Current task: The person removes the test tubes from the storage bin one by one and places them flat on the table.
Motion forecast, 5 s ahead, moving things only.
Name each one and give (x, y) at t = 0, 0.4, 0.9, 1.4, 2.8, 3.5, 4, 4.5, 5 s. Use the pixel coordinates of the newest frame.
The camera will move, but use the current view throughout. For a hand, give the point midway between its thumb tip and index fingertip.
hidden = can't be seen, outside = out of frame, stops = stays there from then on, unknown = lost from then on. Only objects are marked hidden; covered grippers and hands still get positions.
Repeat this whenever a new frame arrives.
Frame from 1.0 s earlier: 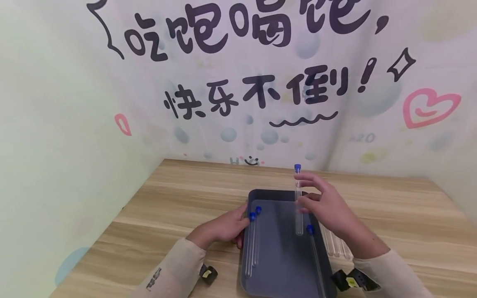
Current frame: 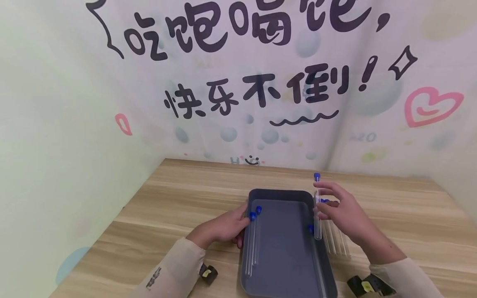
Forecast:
clear test tube with blue cap: (317, 206) (321, 208) (327, 209) (333, 210) (347, 216) (346, 218) (344, 221) (343, 223) (340, 224)
right hand: (314, 193) (315, 197) (320, 196) (326, 197) (338, 203) (336, 205) (335, 207) stops

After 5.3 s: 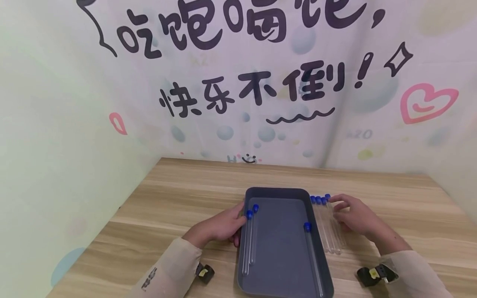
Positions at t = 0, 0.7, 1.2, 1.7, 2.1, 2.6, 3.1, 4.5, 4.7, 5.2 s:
right hand: (331, 208) (330, 199) (318, 196) (309, 196) (290, 197) (266, 189) (258, 190) (254, 207) stops

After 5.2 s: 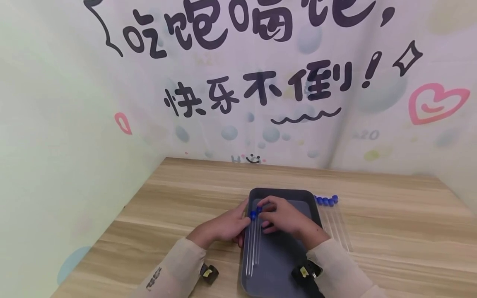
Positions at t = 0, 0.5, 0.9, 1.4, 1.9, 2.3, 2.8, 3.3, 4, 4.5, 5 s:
clear test tube with blue cap: (257, 236) (256, 237) (256, 237) (253, 238) (251, 240) (251, 240) (250, 241) (251, 242) (253, 245) (254, 246) (256, 242)

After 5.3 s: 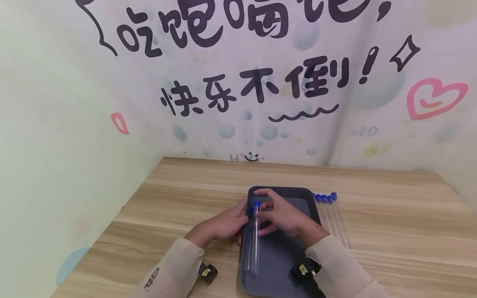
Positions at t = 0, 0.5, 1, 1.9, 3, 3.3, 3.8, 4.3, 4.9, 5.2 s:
clear test tube with blue cap: (256, 238) (257, 229) (264, 216) (273, 206) (294, 210) (310, 213) (331, 216) (341, 217) (349, 218) (351, 220)
right hand: (254, 203) (257, 195) (266, 180) (276, 177) (293, 181) (307, 183) (325, 185) (334, 190) (343, 193) (344, 196)

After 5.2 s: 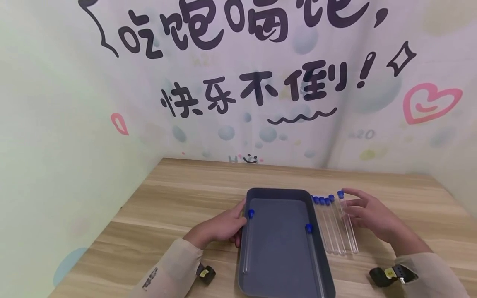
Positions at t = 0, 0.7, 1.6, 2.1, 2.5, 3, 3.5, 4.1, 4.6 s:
right hand: (341, 198) (344, 202) (342, 204) (340, 205) (341, 206) (341, 205) (339, 199) (331, 195) (317, 189)

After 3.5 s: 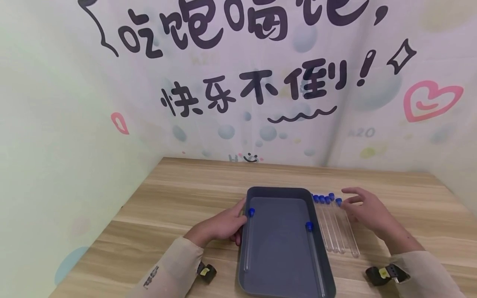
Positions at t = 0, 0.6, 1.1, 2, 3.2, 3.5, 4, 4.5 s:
right hand: (339, 197) (332, 194) (318, 188) (271, 187) (254, 204) (252, 208) stops

